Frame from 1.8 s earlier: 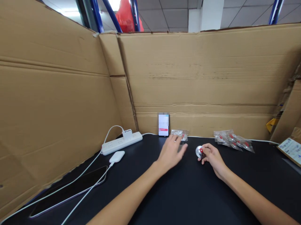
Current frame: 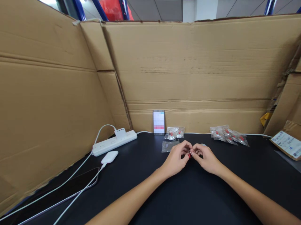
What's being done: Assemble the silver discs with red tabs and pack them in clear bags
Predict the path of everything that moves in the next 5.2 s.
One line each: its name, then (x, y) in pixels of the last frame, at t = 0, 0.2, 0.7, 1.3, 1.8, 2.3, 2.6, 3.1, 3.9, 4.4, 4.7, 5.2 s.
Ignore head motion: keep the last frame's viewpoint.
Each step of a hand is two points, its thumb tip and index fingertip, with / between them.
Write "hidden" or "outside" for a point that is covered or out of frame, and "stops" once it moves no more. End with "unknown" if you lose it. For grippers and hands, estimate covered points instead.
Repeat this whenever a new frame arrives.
silver disc: (203, 147) (203, 147) (203, 147) (203, 148) (200, 149) (201, 153) stops
red tab: (189, 154) (190, 154) (192, 153) hidden hidden hidden hidden (205, 142) (195, 148) (194, 148) (192, 150) (196, 149)
red tab: hidden hidden hidden (203, 149) (202, 148) (202, 146) (204, 142) stops
left hand: (190, 154)/(194, 150) (191, 151)/(194, 148) (196, 157)/(198, 148) (194, 160)/(196, 154) (196, 165)/(200, 150) (199, 169)/(202, 154) (196, 160)/(198, 149) (188, 152)/(190, 152) (191, 148)/(191, 147) (192, 148)/(192, 147) (194, 149)/(194, 147) (195, 151)/(198, 148)
right hand: (191, 153)/(191, 154) (192, 153)/(192, 155) (193, 155)/(193, 156) (207, 141)/(204, 145) (202, 149)/(201, 152) (202, 141)/(205, 149) (204, 141)/(205, 145) (204, 139)/(206, 142) (194, 150)/(191, 150) (195, 149)/(190, 148) (195, 149)/(192, 150) (197, 149)/(194, 152)

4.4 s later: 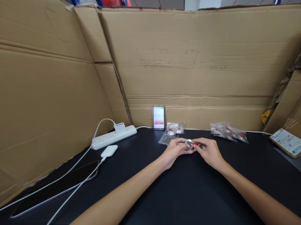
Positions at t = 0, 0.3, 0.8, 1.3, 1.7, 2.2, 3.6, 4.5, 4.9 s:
silver disc: (203, 148) (203, 148) (203, 148) (203, 148) (203, 148) (203, 148) (199, 150) (186, 142) (189, 141)
red tab: (205, 140) (205, 140) (205, 140) (205, 140) (205, 140) hidden (197, 144) (194, 138) (194, 141)
left hand: (192, 144)/(192, 142) (193, 145)/(193, 143) (194, 147)/(197, 144) (193, 146)/(193, 143) (192, 145)/(190, 142) (190, 143)/(187, 142) (189, 147)/(188, 142) (187, 140)/(188, 142) (192, 142)/(193, 142)
right hand: (194, 145)/(190, 143) (194, 145)/(191, 146) (196, 145)/(194, 147) (194, 146)/(189, 147) (192, 147)/(189, 147) (190, 150)/(190, 140) (199, 144)/(199, 147) (198, 139)/(193, 139) (195, 142)/(191, 141)

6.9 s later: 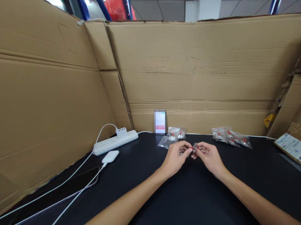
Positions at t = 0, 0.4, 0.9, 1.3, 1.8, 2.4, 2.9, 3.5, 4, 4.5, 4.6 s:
silver disc: (182, 152) (182, 152) (182, 152) (187, 152) (187, 152) (189, 145) (190, 145) (191, 148) (192, 151) (193, 154) (193, 154)
red tab: (197, 148) (196, 147) (190, 149) (193, 146) (198, 148) hidden hidden (194, 148) (196, 150) (196, 155) (196, 156)
left hand: (192, 149)/(194, 150) (192, 149)/(191, 149) (189, 149)/(189, 149) (186, 147)/(188, 146) (186, 152)/(185, 151) (191, 142)/(193, 146) (189, 142)/(193, 142) (191, 145)/(194, 143) (193, 148)/(194, 145) (196, 152)/(197, 149) (196, 151)/(196, 149)
right hand: (193, 150)/(194, 149) (193, 149)/(194, 146) (192, 151)/(194, 149) (197, 145)/(196, 146) (198, 144)/(197, 143) (192, 150)/(190, 140) (192, 151)/(191, 138) (196, 146)/(195, 150) (193, 151)/(195, 152) (194, 156)/(199, 161) (193, 158)/(198, 161)

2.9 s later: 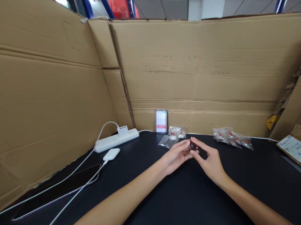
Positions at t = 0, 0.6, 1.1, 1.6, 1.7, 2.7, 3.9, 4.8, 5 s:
silver disc: (191, 146) (192, 148) (193, 151) (194, 154) (194, 155) (195, 161) (188, 152) (185, 170) (186, 172)
silver disc: (193, 146) (193, 148) (194, 151) (195, 154) (195, 154) (199, 159) (193, 151) (189, 169) (189, 171)
red tab: hidden (195, 149) (197, 150) (197, 155) (197, 156) (201, 163) (195, 148) (192, 172) (192, 174)
left hand: (190, 142)/(194, 142) (192, 145)/(195, 143) (193, 148)/(195, 145) (197, 152)/(197, 149) (197, 152)/(197, 149) (202, 158)/(205, 155) (192, 145)/(195, 149) (195, 165)/(195, 161) (195, 168)/(196, 163)
right hand: (193, 152)/(192, 138) (197, 146)/(196, 150) (194, 151)/(196, 152) (195, 156)/(199, 161) (194, 158)/(198, 162) (202, 170)/(209, 177) (198, 147)/(196, 147) (195, 172)/(184, 167) (195, 175)/(187, 178)

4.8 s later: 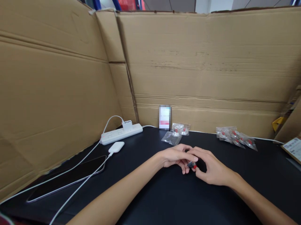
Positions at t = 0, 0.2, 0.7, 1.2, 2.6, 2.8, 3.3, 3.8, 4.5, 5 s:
silver disc: (191, 164) (191, 167) (191, 167) (190, 165) (196, 147) (199, 145) (201, 141) (196, 148) (189, 151) (186, 146)
silver disc: (192, 165) (192, 167) (191, 168) (190, 165) (196, 147) (200, 145) (202, 141) (197, 148) (190, 151) (187, 146)
red tab: (195, 167) (195, 170) (196, 169) (194, 165) (198, 148) (202, 146) (204, 142) (198, 149) (190, 149) (190, 148)
clear zip bag: (172, 138) (172, 138) (172, 138) (172, 138) (187, 145) (193, 143) (196, 140) (193, 148) (191, 151) (191, 143)
left hand: (198, 161)/(198, 157) (199, 164)/(199, 159) (198, 165)/(198, 162) (198, 161)/(200, 161) (183, 137)/(184, 138) (190, 138)/(189, 140) (192, 136)/(188, 136) (199, 150)/(200, 145) (199, 152)/(200, 145) (195, 142)/(195, 137)
right hand: (198, 168)/(187, 162) (198, 171)/(190, 173) (197, 171)/(192, 171) (195, 165)/(191, 160) (199, 147)/(208, 146) (202, 144)/(211, 146) (206, 142)/(215, 144) (200, 147)/(207, 148) (198, 150)/(192, 148) (205, 139)/(203, 135)

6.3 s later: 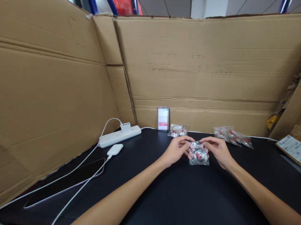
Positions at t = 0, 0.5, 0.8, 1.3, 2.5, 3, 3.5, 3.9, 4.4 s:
silver disc: (199, 156) (196, 157) (198, 162) (197, 163) (188, 132) stops
silver disc: (199, 156) (196, 157) (198, 162) (197, 163) (188, 132) stops
red tab: (199, 156) (196, 158) (197, 162) (195, 162) (188, 132) stops
clear zip bag: (199, 154) (196, 154) (197, 160) (195, 160) (188, 131) stops
clear bag with disc and red tab: (221, 133) (221, 133) (221, 133) (221, 133) (221, 133) (221, 133) (220, 132) (192, 143) (191, 150)
left hand: (194, 143)/(195, 142) (197, 146)/(196, 150) (196, 148)/(191, 156) (190, 150)/(185, 157) (181, 135)/(182, 140) (182, 136)/(182, 141) (183, 136)/(183, 142) (193, 141)/(196, 145) (196, 146)/(198, 142)
right hand: (203, 142)/(200, 142) (200, 143)/(198, 142) (196, 149)/(198, 153) (198, 151)/(199, 154) (193, 131)/(194, 132) (203, 131)/(203, 131) (218, 136)/(220, 137) (200, 147)/(195, 145) (198, 145)/(195, 139)

